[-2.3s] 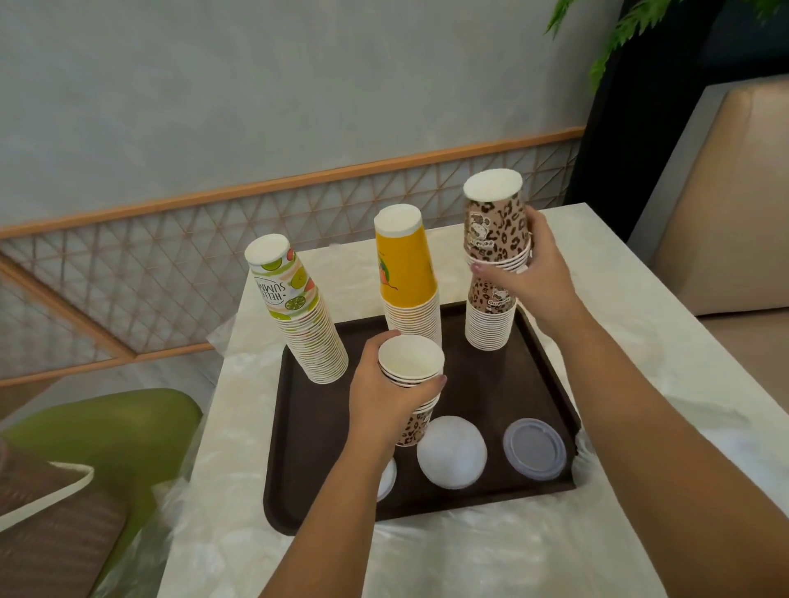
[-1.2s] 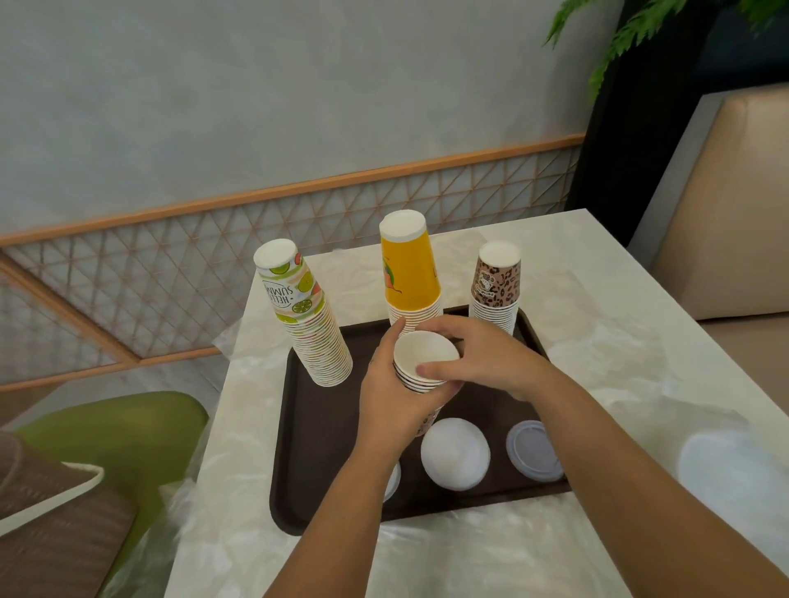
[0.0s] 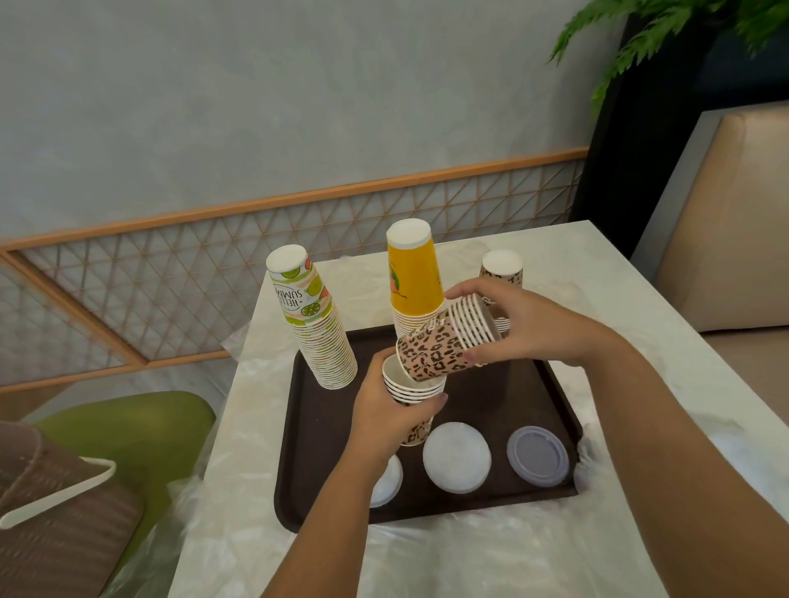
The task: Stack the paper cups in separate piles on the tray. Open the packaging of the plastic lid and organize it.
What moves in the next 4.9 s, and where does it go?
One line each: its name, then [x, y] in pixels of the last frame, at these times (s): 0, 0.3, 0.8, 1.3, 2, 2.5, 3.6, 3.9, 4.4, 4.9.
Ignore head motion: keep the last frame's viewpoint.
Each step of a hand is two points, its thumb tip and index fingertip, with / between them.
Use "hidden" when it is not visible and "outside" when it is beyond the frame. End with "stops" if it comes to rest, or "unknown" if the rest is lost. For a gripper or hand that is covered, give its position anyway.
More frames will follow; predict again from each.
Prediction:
bunch of leopard-print paper cups: [446, 339] [470, 328] [498, 256] [504, 262] hidden hidden hidden hidden hidden hidden
bunch of leopard-print paper cups: [414, 395] [424, 385] [439, 376] [464, 340] [507, 241] [502, 255] stops
clear plastic bag: hidden hidden hidden hidden hidden hidden [642, 471] [642, 471] [634, 494] [501, 484]
stack of small white plastic lids: hidden hidden hidden hidden hidden hidden hidden hidden [634, 496] [505, 482]
left hand: [447, 397]/[408, 347] [457, 383]/[417, 335] [465, 355]/[424, 314] [465, 305]/[455, 296] [497, 253]/[477, 231] [503, 294]/[473, 268] [657, 575]/[626, 477] outside/[651, 540] [656, 555]/[611, 455] [484, 481]/[490, 460]
right hand: [459, 355]/[445, 295] [480, 371]/[466, 306] [474, 295]/[505, 255] [475, 331]/[485, 274] [481, 260]/[511, 233] [482, 282]/[525, 241] [639, 521]/[695, 462] [638, 506]/[685, 458] [646, 519]/[676, 447] [470, 575]/[553, 429]

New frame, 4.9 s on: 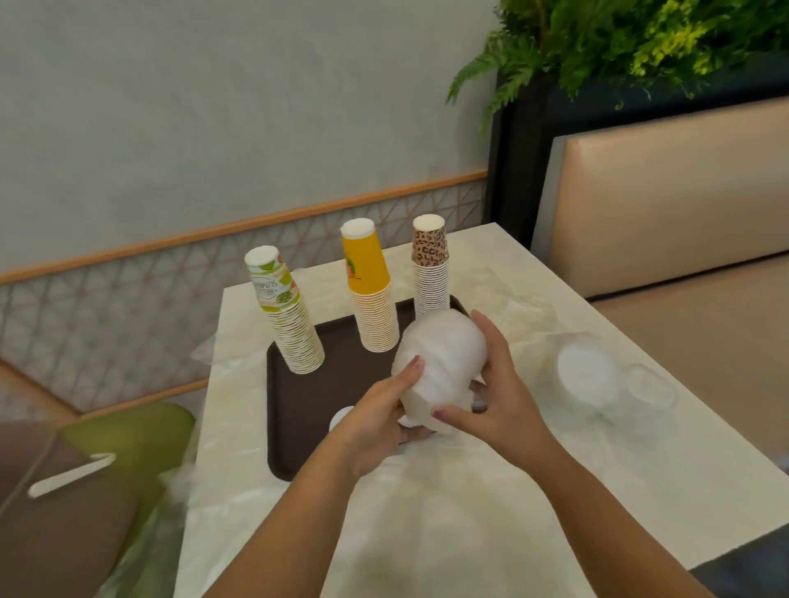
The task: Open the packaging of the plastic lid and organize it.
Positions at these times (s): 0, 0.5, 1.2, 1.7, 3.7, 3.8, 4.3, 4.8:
clear plastic bag: [440, 367] [339, 411] [330, 436] [387, 419] [225, 523] [220, 538] [219, 545] [222, 532]
stack of small white plastic lids: [441, 360] [335, 401] [320, 431] [427, 476] [233, 568] [226, 576] [211, 591] [210, 560]
left hand: [428, 358]/[434, 368] [329, 389]/[320, 367] [345, 440]/[334, 361] [286, 389]/[303, 402] [161, 500]/[172, 500] [172, 496]/[202, 496] [193, 551]/[177, 528] [155, 552]/[156, 544]
right hand: [425, 408]/[463, 316] [345, 414]/[346, 369] [312, 409]/[293, 376] [361, 370]/[351, 340] [273, 490]/[269, 498] [235, 499]/[260, 458] [247, 507]/[227, 502] [241, 481]/[246, 468]

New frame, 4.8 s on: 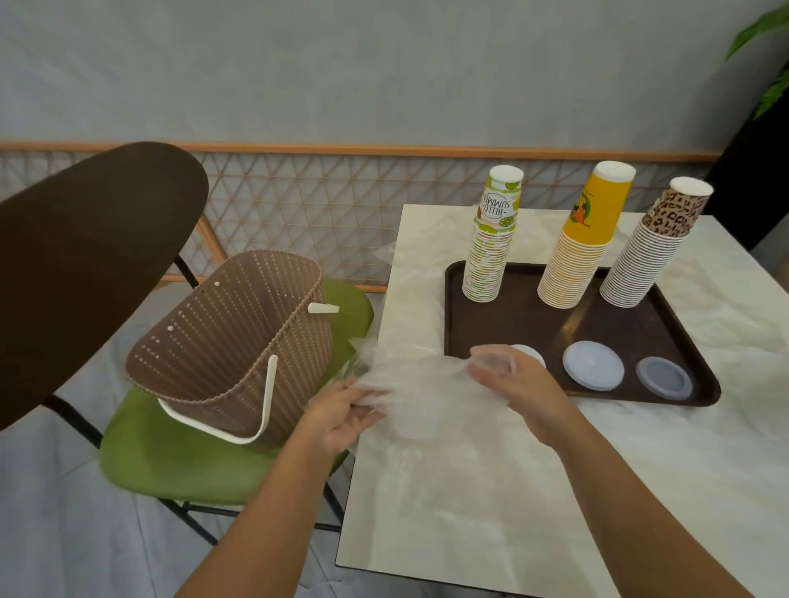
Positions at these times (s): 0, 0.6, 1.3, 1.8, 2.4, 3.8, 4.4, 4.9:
clear plastic bag: [429, 397] [426, 411] [412, 395] [424, 391] [426, 392] [426, 433] [545, 402] [545, 402]
stack of small white plastic lids: [422, 413] [409, 417] [415, 416] [423, 405] [422, 394] [420, 399] [423, 385] [415, 389]
left hand: [373, 390]/[377, 383] [365, 409]/[376, 406] [382, 389]/[370, 372] [368, 380]/[352, 376] [421, 407]/[396, 373] [424, 431]/[391, 373] [451, 397]/[397, 352] [424, 394]/[373, 350]
right hand: [467, 363]/[465, 355] [476, 385]/[470, 383] [427, 371]/[412, 353] [458, 398]/[456, 383] [447, 366]/[454, 365] [425, 423]/[440, 361] [439, 409]/[453, 364] [435, 473]/[448, 421]

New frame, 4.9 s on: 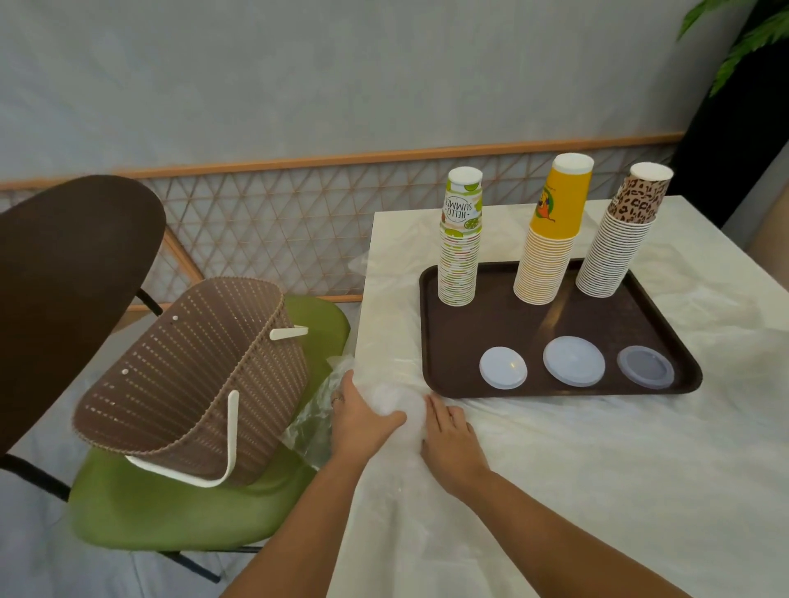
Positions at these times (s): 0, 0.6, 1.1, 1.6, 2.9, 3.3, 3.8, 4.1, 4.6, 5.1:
clear plastic bag: [404, 469] [404, 469] [404, 469] [404, 469] [404, 469] [404, 469] [404, 469] [415, 413] [458, 359] [531, 344]
stack of small white plastic lids: [392, 407] [428, 334] [465, 337] [486, 343] [477, 356] stops
short stack of small white plastic lids: hidden hidden hidden hidden [495, 307] [470, 319] stops
left hand: [403, 410]/[347, 369] [421, 329]/[403, 323] [461, 329]/[446, 331] [487, 338]/[463, 334] [498, 372]/[466, 332] [500, 368]/[458, 323] [460, 444]/[435, 401] [409, 379]/[407, 377] [436, 328]/[457, 329] [448, 300]/[479, 299]
right hand: [423, 490]/[432, 434] [477, 367]/[473, 343] [483, 376]/[483, 346] [476, 354]/[498, 309] [482, 322]/[499, 287] [485, 324]/[495, 295] [458, 399]/[445, 386] [432, 416]/[434, 365] [499, 340]/[499, 331] [699, 309]/[706, 287]

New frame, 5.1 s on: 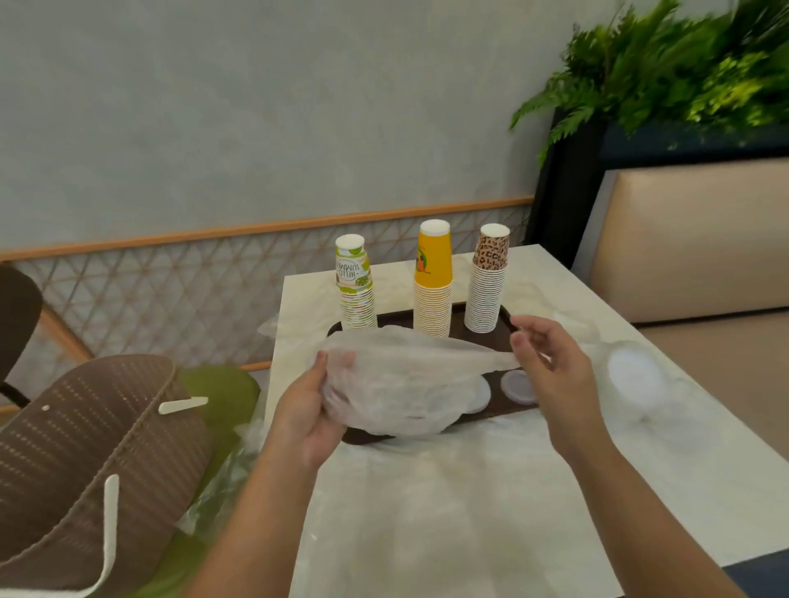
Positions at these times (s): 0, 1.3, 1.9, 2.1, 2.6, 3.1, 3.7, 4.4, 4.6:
clear plastic bag: [407, 380] [570, 399] [565, 397] [594, 412] [567, 463] [528, 485] [517, 493] stops
left hand: [330, 351]/[358, 346] [529, 363]/[490, 305] [483, 290]/[494, 339] [554, 304]/[539, 356] [466, 438]/[454, 442] [574, 459]/[527, 421] [506, 481]/[487, 454] [467, 518]/[443, 473] [433, 502]/[393, 504]
right hand: [507, 333]/[510, 316] [632, 338]/[623, 352] [635, 383]/[650, 415] [599, 391]/[608, 350] [627, 400]/[617, 411] [577, 435]/[572, 431] [558, 463]/[550, 451] [559, 474]/[550, 434] [554, 477]/[550, 434]

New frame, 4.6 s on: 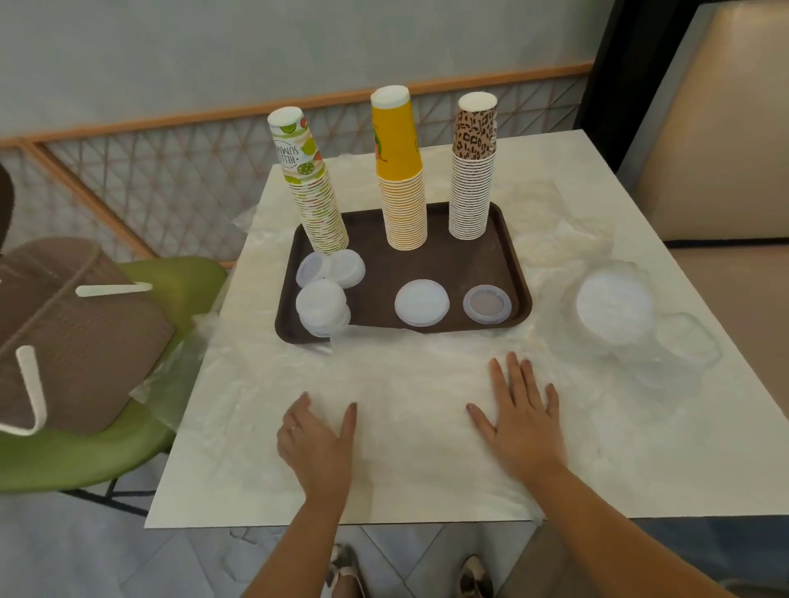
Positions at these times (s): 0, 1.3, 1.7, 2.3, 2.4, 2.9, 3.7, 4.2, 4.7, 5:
plastic bag of large white lids: [613, 307] [613, 307] [613, 307] [606, 293] [610, 289] [647, 242] [370, 307] [197, 353] [132, 335] [140, 329]
left hand: [350, 406]/[314, 402] [388, 395]/[362, 360] [422, 360]/[414, 335] [588, 272]/[572, 284] [585, 268]/[570, 283] [566, 238]/[565, 242] [354, 267]/[366, 255] [219, 285]/[242, 286] [168, 304]/[180, 302] [171, 316]/[179, 315]
right hand: [475, 402]/[497, 358] [487, 386]/[500, 361] [522, 351]/[528, 316] [570, 331]/[597, 257] [577, 328]/[604, 255] [612, 270]/[701, 205] [390, 253]/[411, 234] [256, 276]/[245, 279] [210, 285]/[193, 280] [206, 322]/[196, 313]

